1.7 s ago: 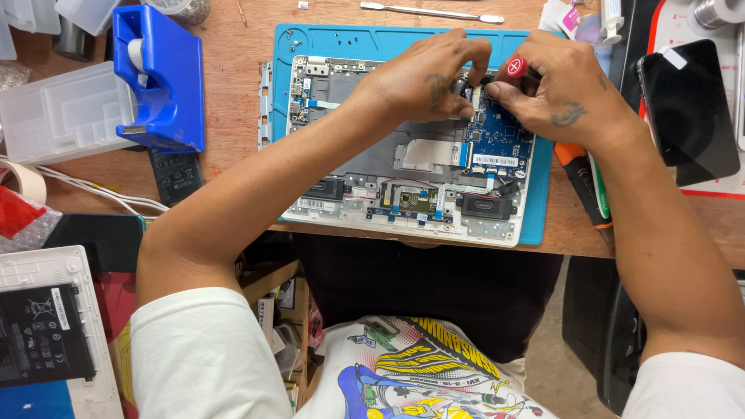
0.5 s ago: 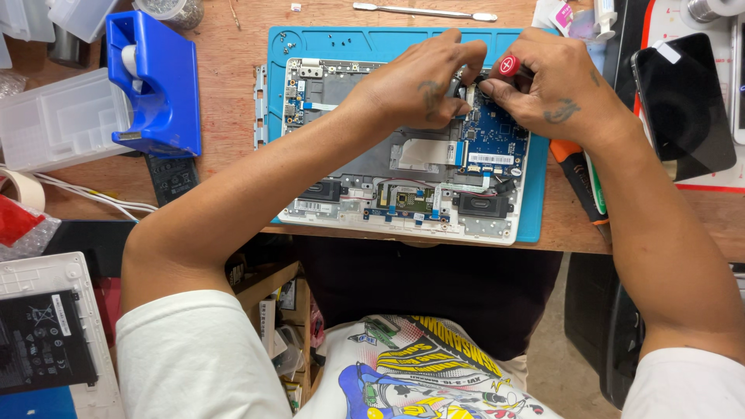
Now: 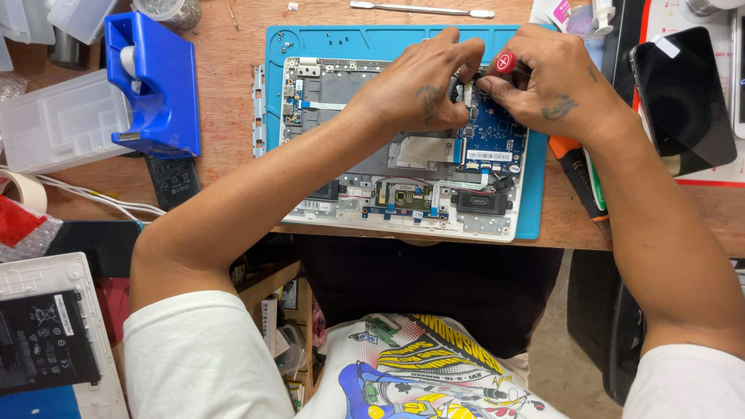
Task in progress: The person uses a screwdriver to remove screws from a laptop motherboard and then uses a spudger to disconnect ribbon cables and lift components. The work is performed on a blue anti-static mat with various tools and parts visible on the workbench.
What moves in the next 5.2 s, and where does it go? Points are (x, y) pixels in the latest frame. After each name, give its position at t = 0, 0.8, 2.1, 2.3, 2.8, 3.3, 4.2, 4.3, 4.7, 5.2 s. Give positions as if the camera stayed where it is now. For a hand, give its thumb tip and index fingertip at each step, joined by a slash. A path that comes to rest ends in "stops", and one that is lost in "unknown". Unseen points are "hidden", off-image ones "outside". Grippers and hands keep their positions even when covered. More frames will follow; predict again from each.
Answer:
red-capped screwdriver: (506, 64) (505, 66) (505, 66) (503, 67) (500, 66) (504, 67) (498, 61) (500, 61) (502, 56) (553, 18)
piece of black tape: hidden hidden hidden hidden (472, 76) (475, 79) (483, 77) (483, 78) (485, 75) (525, 33)
black display cable with white connector: (466, 90) (463, 91) (462, 91) (462, 90) (452, 84) (445, 70) (441, 86) stops
left hand: (454, 110)/(467, 74) (452, 110)/(464, 79) (453, 110)/(460, 74) (465, 111)/(466, 81) (443, 89)/(451, 78) (449, 71)/(454, 58) (459, 91)/(450, 81) stops
right hand: (481, 85)/(505, 78) (479, 87)/(504, 79) (480, 87)/(497, 80) (480, 84)/(498, 79) (479, 85)/(499, 79) (484, 69)/(495, 73) (486, 72)/(500, 73) (484, 69)/(502, 71) (492, 68)/(505, 72) (532, 27)/(541, 44)

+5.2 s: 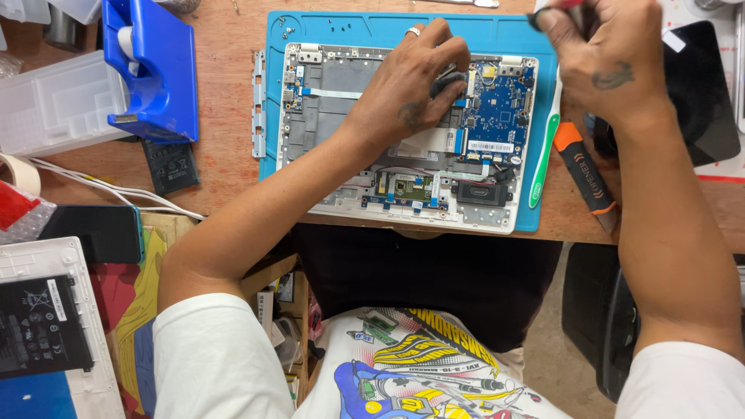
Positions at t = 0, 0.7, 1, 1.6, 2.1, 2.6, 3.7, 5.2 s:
red-capped screwdriver: (567, 3) (556, 36) (558, 41) (577, 23) (667, 13) (629, 12) (507, 79) (550, 70)
piece of black tape: (537, 20) (546, 40) (546, 42) (553, 40) (540, 37) stops
long narrow white ribbon cable: (349, 95) (349, 95) (349, 95) (349, 95) (349, 95) (349, 95) (349, 95) (312, 87)
left hand: (464, 83)/(456, 70) (459, 77)/(477, 66) (466, 75)/(470, 71) (468, 72)/(466, 68) (465, 69)/(461, 61) (451, 85)/(474, 65) (449, 104)/(447, 101) (457, 108)/(452, 105)
right hand: (545, 13)/(554, 32) (573, 45)/(564, 41) (573, 46)/(555, 40) (570, 20)/(560, 25) outside/(618, 35) (633, 16)/(631, 13) (492, 94)/(505, 83) (568, 15)/(524, 51)

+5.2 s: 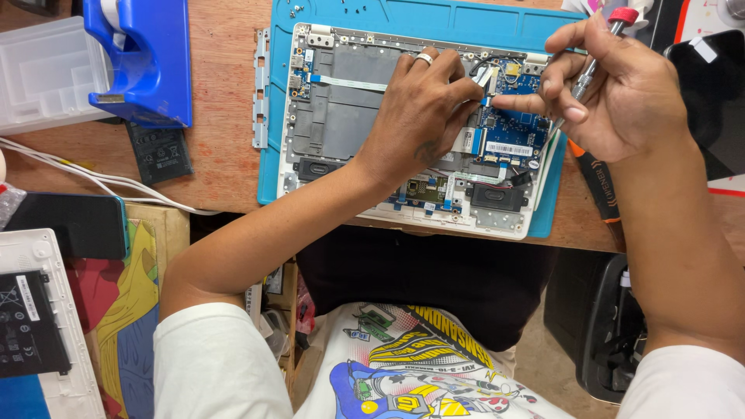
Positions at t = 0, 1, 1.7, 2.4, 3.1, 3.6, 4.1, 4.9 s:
red-capped screwdriver: (585, 73) (605, 66) (609, 67) (615, 67) (619, 63) (614, 68) (555, 101) (482, 135)
long narrow white ribbon cable: (375, 87) (374, 87) (376, 88) (379, 84) (343, 73) (354, 79) (363, 84) (363, 84)
left hand: (483, 107)/(476, 104) (484, 107)/(478, 98) (481, 104)/(473, 98) (479, 102)/(473, 100) (458, 64)/(467, 57) (490, 68)/(463, 91) (467, 119)/(448, 119) (461, 115)/(446, 113)
right hand: (610, 17)/(562, 52) (633, 11)/(593, 47) (638, 16)/(596, 50) (648, 15)/(605, 50) (656, 12)/(615, 54) (650, 15)/(598, 53) (534, 108)/(539, 97) (490, 142)/(475, 132)

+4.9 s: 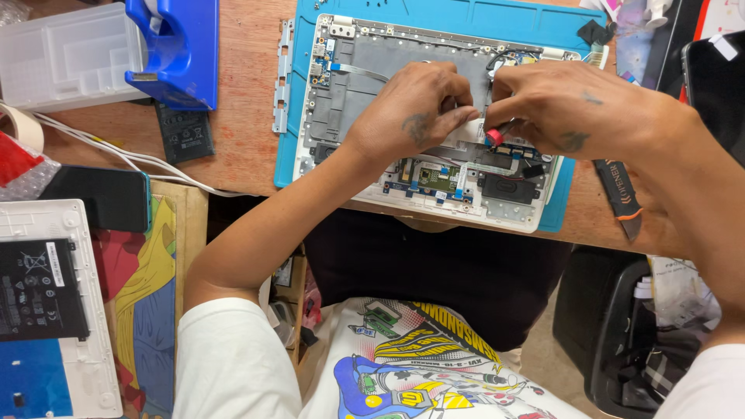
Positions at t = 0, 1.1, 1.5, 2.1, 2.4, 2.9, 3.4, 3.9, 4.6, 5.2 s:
red-capped screwdriver: (497, 135) (505, 137) (571, 86) (587, 92) (586, 94) (621, 74) (645, 42) (630, 53) stops
long narrow white ribbon cable: (378, 77) (378, 77) (378, 77) (378, 77) (378, 77) (378, 77) (378, 77) (393, 82) (420, 82) (420, 82)
wide white ribbon cable: (468, 132) (458, 135) (470, 122) (478, 123) (478, 124) (489, 126) (507, 128) (521, 123) stops
left hand: (478, 114)/(463, 112) (476, 118)/(461, 116) (485, 141)/(478, 118) (478, 143)/(475, 119) (475, 142)/(475, 120) (477, 148)/(477, 123) (498, 118)/(473, 133) (510, 98)/(489, 67) (491, 52)/(491, 47) (500, 99)/(500, 80)
right hand: (505, 142)/(491, 131) (532, 141)/(487, 123) (581, 83)/(566, 72) (585, 74)/(581, 78) (581, 77)/(582, 81) (606, 67)/(613, 67) (639, 64)/(639, 64) (623, 60)/(630, 59) stops

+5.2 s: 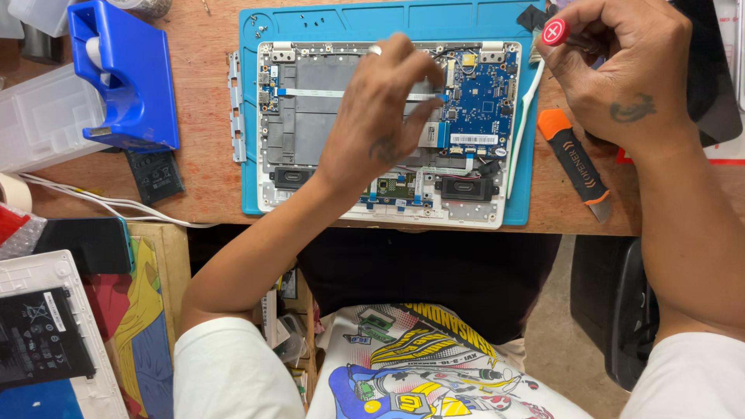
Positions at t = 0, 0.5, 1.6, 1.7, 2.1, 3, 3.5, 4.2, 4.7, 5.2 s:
red-capped screwdriver: (560, 33) (556, 33) (546, 51) (546, 52) (540, 58) (538, 71) (520, 93) (507, 187) (483, 201) (484, 204)
wide white ribbon cable: (427, 135) (417, 134) (389, 140) stops
left hand: (439, 103)/(434, 84) (445, 152)/(430, 119) (460, 160)/(457, 156) (455, 158)/(457, 153) (468, 154)/(461, 150) (444, 134)/(434, 128) (441, 153)/(440, 131) (435, 180)/(445, 165) (439, 198)/(454, 166) (440, 199)/(457, 171)
right hand: (551, 40)/(559, 40) (551, 44)/(554, 44) (540, 51)/(545, 54) (539, 50)/(546, 55) (532, 53)/(543, 58) (528, 72)/(539, 66) (513, 95)/(516, 80) (496, 180)/(497, 162) (474, 198)/(472, 168) (468, 200)/(471, 166)

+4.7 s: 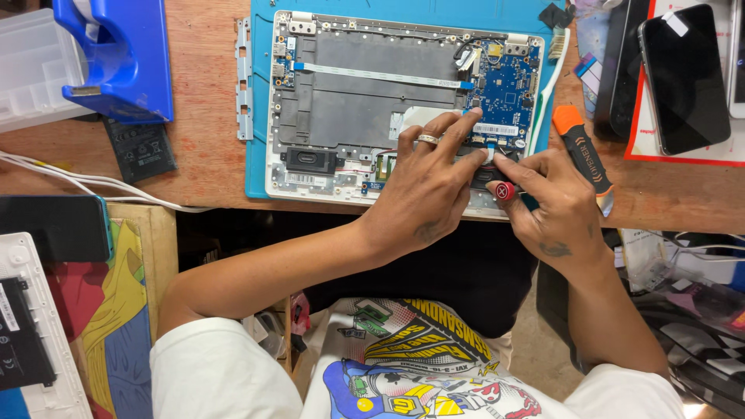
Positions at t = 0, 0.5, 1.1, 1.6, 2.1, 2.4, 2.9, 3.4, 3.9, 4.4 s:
left hand: (462, 186)/(481, 153) (463, 187)/(484, 159) (466, 180)/(481, 162) (471, 181)/(485, 163) (463, 192)/(483, 153) (465, 194)/(486, 153) (468, 199)/(486, 156) (470, 202)/(485, 157) (469, 202)/(485, 160) (477, 199)/(488, 157)

